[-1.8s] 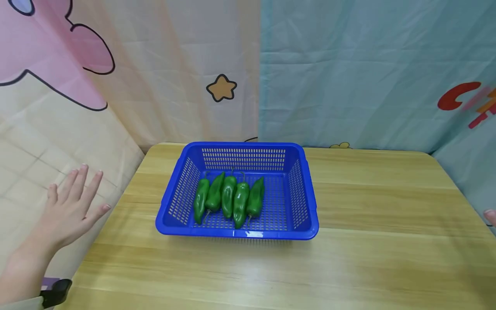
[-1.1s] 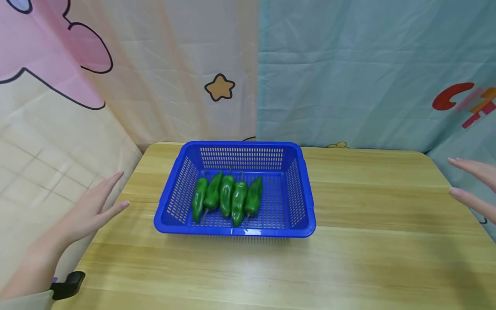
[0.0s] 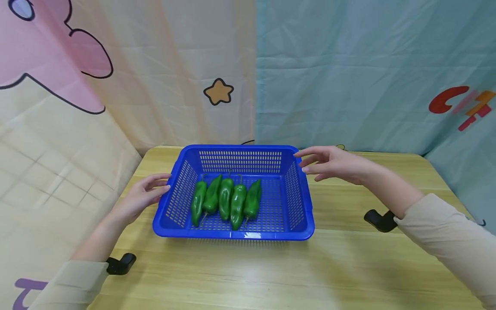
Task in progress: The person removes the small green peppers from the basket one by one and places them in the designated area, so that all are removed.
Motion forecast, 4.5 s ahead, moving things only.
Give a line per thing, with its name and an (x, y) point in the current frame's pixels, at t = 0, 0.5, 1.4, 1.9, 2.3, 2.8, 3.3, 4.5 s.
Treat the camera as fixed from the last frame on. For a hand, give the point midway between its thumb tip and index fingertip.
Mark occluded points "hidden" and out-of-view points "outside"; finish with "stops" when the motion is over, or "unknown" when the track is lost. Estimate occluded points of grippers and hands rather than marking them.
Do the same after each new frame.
right hand: (300, 164) (272, 171) (252, 170) (245, 174) (246, 185) (245, 191) (243, 194) (242, 183)

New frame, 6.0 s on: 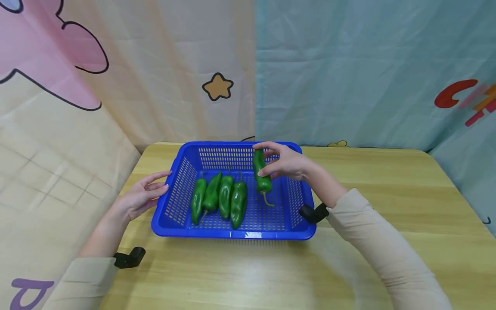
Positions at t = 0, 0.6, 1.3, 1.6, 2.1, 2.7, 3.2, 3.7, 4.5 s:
small green pepper: (262, 172) (283, 164) (306, 164) (314, 163) (325, 171) (332, 181) (329, 182) (327, 183) (322, 181)
right hand: (255, 160) (278, 153) (302, 152) (311, 151) (322, 160) (329, 171) (327, 173) (322, 173) (318, 171)

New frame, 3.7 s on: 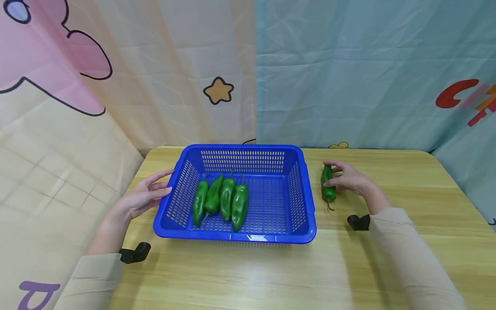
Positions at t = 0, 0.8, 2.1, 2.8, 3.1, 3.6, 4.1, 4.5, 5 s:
right hand: (323, 174) (319, 172) (330, 161) (313, 152) (294, 155) (263, 162) (242, 176) (236, 185) (236, 192)

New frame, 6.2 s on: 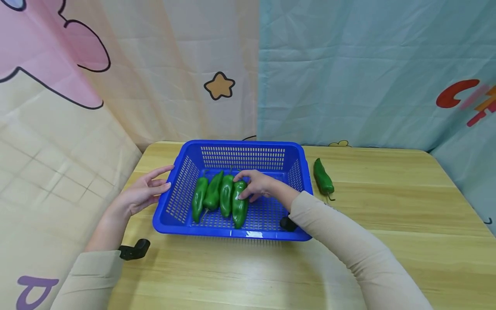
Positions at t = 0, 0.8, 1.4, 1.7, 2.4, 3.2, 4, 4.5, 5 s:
long green pepper: (240, 203) (242, 199) (240, 195) (239, 192) (240, 188) (243, 181) (260, 173) (270, 169) (281, 166)
right hand: (234, 192) (235, 186) (235, 180) (235, 176) (236, 172) (240, 163) (257, 155) (267, 151) (278, 148)

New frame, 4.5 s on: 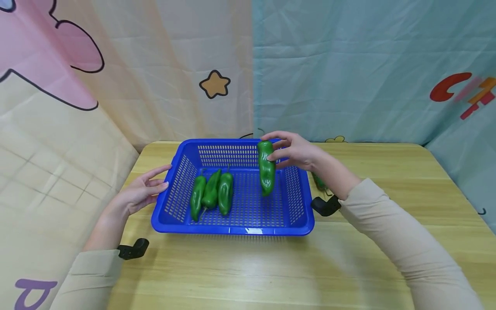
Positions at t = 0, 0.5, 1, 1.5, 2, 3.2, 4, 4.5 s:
long green pepper: (267, 167) (278, 164) (288, 163) (297, 162) (310, 161) (337, 170) (345, 178) (342, 179)
right hand: (264, 149) (274, 146) (285, 145) (295, 144) (308, 142) (337, 153) (344, 163) (341, 165)

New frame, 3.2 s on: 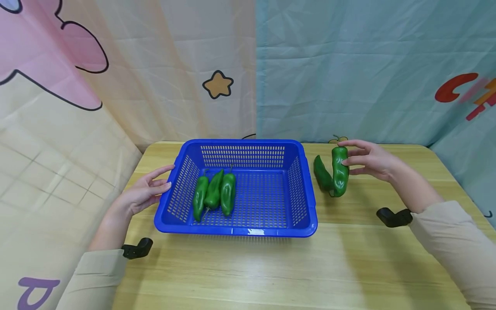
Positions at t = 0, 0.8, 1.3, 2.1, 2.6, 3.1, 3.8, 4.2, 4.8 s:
long green pepper: (340, 171) (349, 178) (345, 180) (339, 175) stops
right hand: (340, 154) (347, 164) (344, 165) (340, 161) (338, 160) (338, 159) (344, 145) (327, 141) (287, 143)

